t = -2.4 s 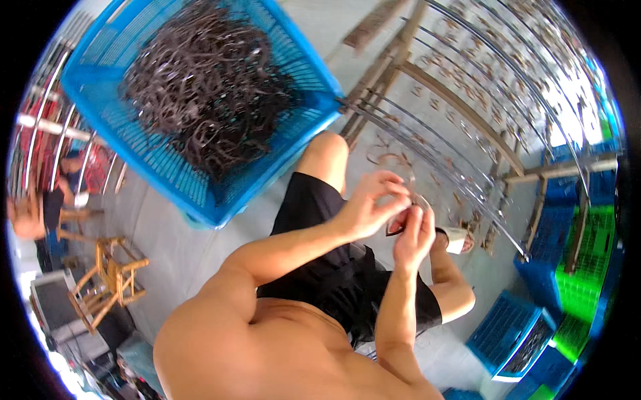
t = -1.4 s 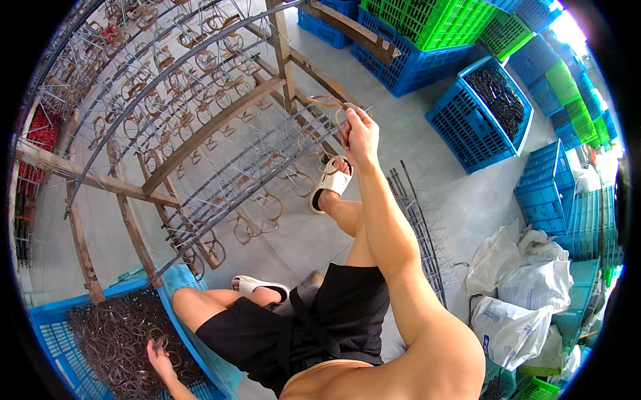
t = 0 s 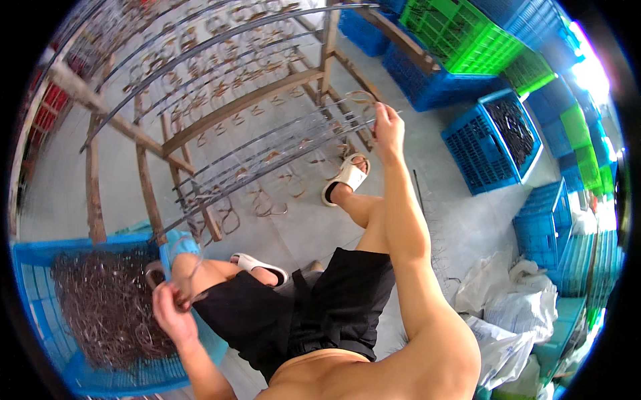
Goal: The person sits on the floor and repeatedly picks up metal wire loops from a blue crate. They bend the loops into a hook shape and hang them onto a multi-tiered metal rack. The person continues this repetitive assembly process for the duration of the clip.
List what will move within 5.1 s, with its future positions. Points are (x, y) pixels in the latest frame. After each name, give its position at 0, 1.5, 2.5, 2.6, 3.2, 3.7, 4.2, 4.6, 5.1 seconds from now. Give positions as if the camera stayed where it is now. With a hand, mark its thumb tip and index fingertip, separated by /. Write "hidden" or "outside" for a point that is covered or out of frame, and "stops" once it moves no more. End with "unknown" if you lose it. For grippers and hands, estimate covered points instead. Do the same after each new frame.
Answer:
brown eyeglass frame: (361, 108) (376, 114) stops
brown eyeglass frame: (170, 280) (361, 112) (339, 126) stops
brown eyeglass frame: hidden (343, 121) (334, 119) (332, 119) (325, 123) (326, 134) (311, 131) (308, 141) (299, 137)
brown eyeglass frame: hidden (275, 242) (289, 245) (290, 246) (288, 249) (277, 238) hidden hidden hidden
left hand: (161, 287)/(169, 285) (270, 254)/(279, 246) (284, 259)/(290, 251) (284, 259)/(290, 251) (282, 262)/(289, 253) (274, 255)/(283, 249) (147, 269)/(144, 271) (161, 286)/(157, 287) (149, 293)/(141, 287)
right hand: (379, 105)/(375, 110) (354, 119)/(350, 126) (351, 118)/(346, 116) (349, 118)/(343, 117) (340, 122)/(335, 129) (343, 135)/(354, 125) (325, 141)/(320, 146) (320, 139)/(315, 146) (320, 140)/(311, 141)

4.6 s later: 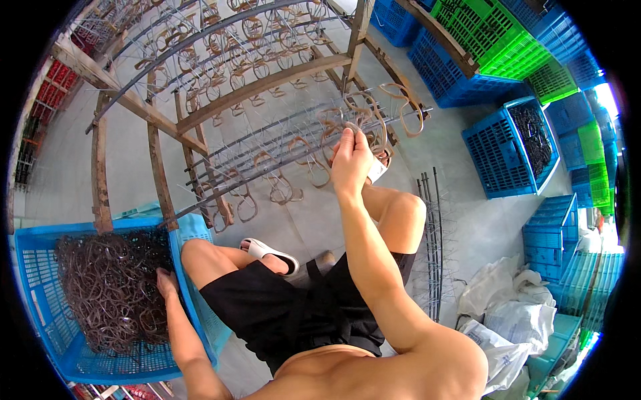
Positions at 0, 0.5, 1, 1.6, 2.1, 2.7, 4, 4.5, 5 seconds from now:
brown eyeglass frame: (333, 130) (324, 125) (318, 125) (315, 129) (325, 134) stops
brown eyeglass frame: hidden hidden hidden hidden (157, 280) (178, 268) (208, 245) (203, 265) (293, 138)
gray-brown eyeglass frame: hidden hidden hidden hidden hidden (162, 269) (197, 263) (166, 272) (216, 287)
left hand: (168, 270)/(164, 271) (155, 280)/(148, 273) (146, 285)/(145, 285) (161, 284)/(150, 280) (158, 290)/(145, 282) (179, 295)/(164, 290) (210, 282)/(214, 266) (201, 295)/(203, 282) (203, 297)/(201, 290)
right hand: (347, 130)/(340, 136) (347, 130)/(337, 130) (334, 129)/(325, 130) (330, 129)/(325, 138) (329, 141)/(342, 133) (192, 267)/(192, 273) (227, 235)/(223, 245) (208, 245)/(200, 254) (309, 150)/(305, 155)

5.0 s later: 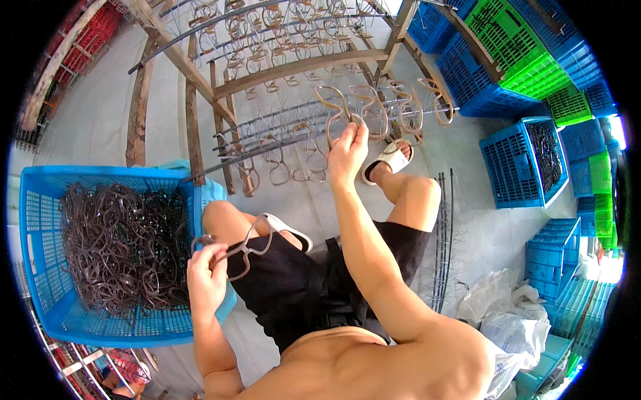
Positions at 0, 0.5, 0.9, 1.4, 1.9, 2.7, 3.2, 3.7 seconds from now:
brown eyeglass frame: (337, 112) (326, 115) (321, 116) (319, 114) (321, 116) stops
brown eyeglass frame: hidden hidden hidden hidden hidden (290, 127) (279, 125) (269, 129)
gray-brown eyeglass frame: (238, 248) (239, 240) (256, 238) (262, 235) (255, 216) (200, 214) (206, 229) (193, 229)
left hand: (222, 257)/(221, 250) (219, 251)/(223, 249) (225, 239)/(235, 242) (232, 236)/(243, 239) (223, 229)/(240, 228) (201, 240)/(190, 225) (198, 254)/(186, 237) (186, 246)/(183, 238)
right hand: (349, 125)/(343, 131) (344, 120)/(334, 122) (340, 120)/(332, 126) (332, 120)/(327, 115) (334, 120)/(329, 126) (305, 137)/(298, 142) (298, 132)/(291, 134) (278, 138)/(276, 135)

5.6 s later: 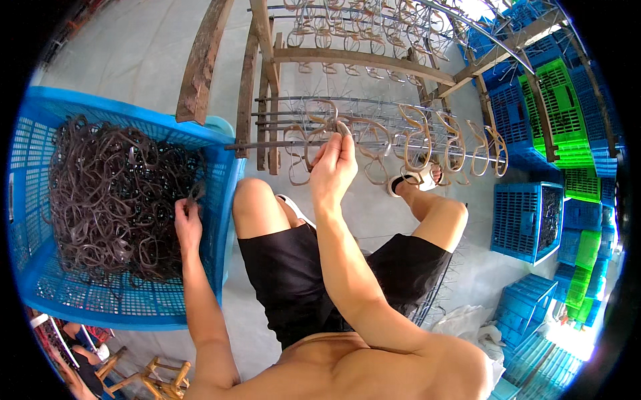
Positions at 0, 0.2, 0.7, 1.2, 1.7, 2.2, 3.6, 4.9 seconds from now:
brown eyeglass frame: (369, 138) (369, 138) (369, 138) (369, 138) (369, 138) (363, 134) (374, 140) (355, 133)
brown eyeglass frame: (320, 128) (319, 127) (301, 131) (301, 132) (303, 135) (311, 135) stops
left hand: (194, 203)/(191, 202) (192, 203)/(191, 202) (203, 206)/(193, 192) (202, 203)/(191, 192) (204, 202)/(189, 189) (201, 206)/(189, 192) (358, 150)/(352, 138) (356, 153)/(349, 143)
right hand: (336, 134)/(326, 146) (333, 134)/(321, 146) (310, 131)/(308, 129) (311, 130)/(309, 129) (314, 129)/(310, 134) (373, 132)/(380, 120) (383, 148)/(377, 148) (366, 143)/(358, 149)

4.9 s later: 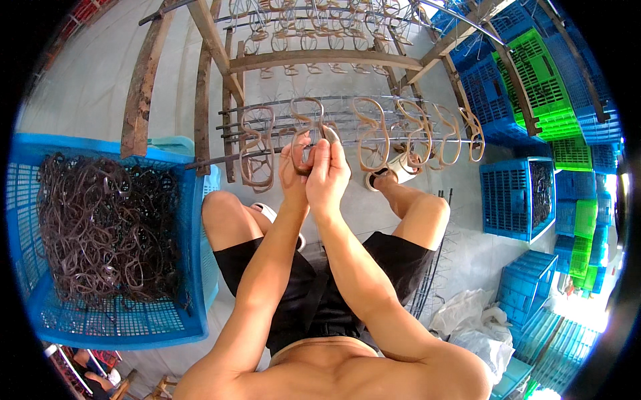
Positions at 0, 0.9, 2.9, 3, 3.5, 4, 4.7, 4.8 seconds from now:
metal rod with wire hooks: (335, 142) (335, 142) (335, 142) (335, 142) (334, 94) (341, 64) stops
metal rod with wire hooks: hidden hidden hidden hidden hidden hidden outside (381, 15)
brown eyeglass frame: (473, 134) (473, 134) (473, 134) (473, 134) (470, 102) (448, 63) (446, 68) (446, 68)
brown eyeglass frame: (448, 135) (448, 135) (448, 135) (448, 135) (435, 104) (418, 59) (423, 64) (423, 64)
brown eyeglass frame: (415, 132) (415, 132) (415, 132) (415, 132) (394, 103) (377, 55) (383, 58) (383, 58)
brown eyeglass frame: (372, 133) (372, 133) (372, 133) (372, 133) (342, 94) (329, 51) (351, 53) (351, 53)
brown eyeglass frame: (309, 134) (310, 134) (313, 130) (313, 130) (284, 86) (275, 58) (310, 54) (310, 54)
brown eyeglass frame: (257, 146) (257, 146) (257, 146) (257, 146) (233, 83) (239, 58) (275, 58) (275, 58)
left hand: (317, 154)/(308, 144) (316, 150)/(304, 138) (226, 193)/(217, 180) (218, 175)/(211, 155) (198, 97)/(197, 84) (201, 84)/(199, 71) (176, 0)/(196, 1) outside
right hand: (320, 143)/(314, 150) (328, 138)/(321, 140) (446, 196)/(445, 193) (466, 167)/(474, 154) (462, 122)/(463, 116) (438, 74)/(440, 71) (508, 38)/(502, 36) (529, 80)/(521, 75)

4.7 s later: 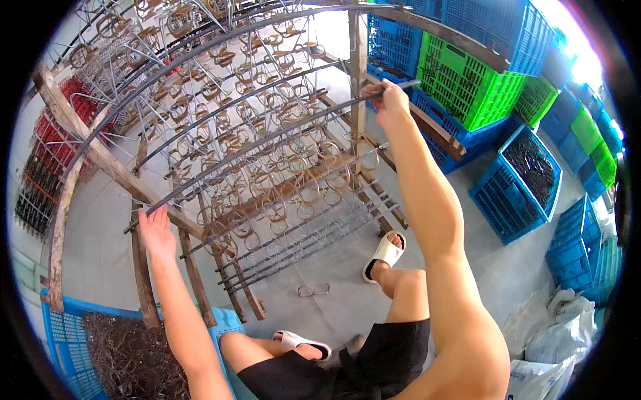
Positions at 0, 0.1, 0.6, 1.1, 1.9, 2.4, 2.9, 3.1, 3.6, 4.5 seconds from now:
metal rod with wire hooks: (265, 140) (282, 151) (318, 258) (321, 250) stops
brown eyeglass frame: hidden hidden hidden hidden (196, 360) (334, 275) (393, 198) (393, 201) (394, 210) (385, 204)
dark brown eyeglass frame: hidden hidden hidden hidden hidden hidden (184, 350) (192, 352) (201, 347) (196, 352)
left hand: (139, 212)/(153, 205) (131, 212)/(143, 202) (216, 321)/(230, 312) (235, 304)/(240, 304) (205, 369)/(200, 367) (145, 326)/(134, 336) (173, 351)/(171, 347) (180, 353)/(180, 348) (186, 349)/(186, 343) (180, 360)/(183, 353)
right hand: (386, 82)/(379, 87) (422, 108)/(411, 112) (409, 189)/(403, 194) (409, 222)/(410, 218) (242, 376)/(227, 359) (361, 286)/(354, 281) (412, 199)/(407, 198) (408, 199)/(404, 201) (405, 211)/(398, 211) (400, 202)/(395, 208)

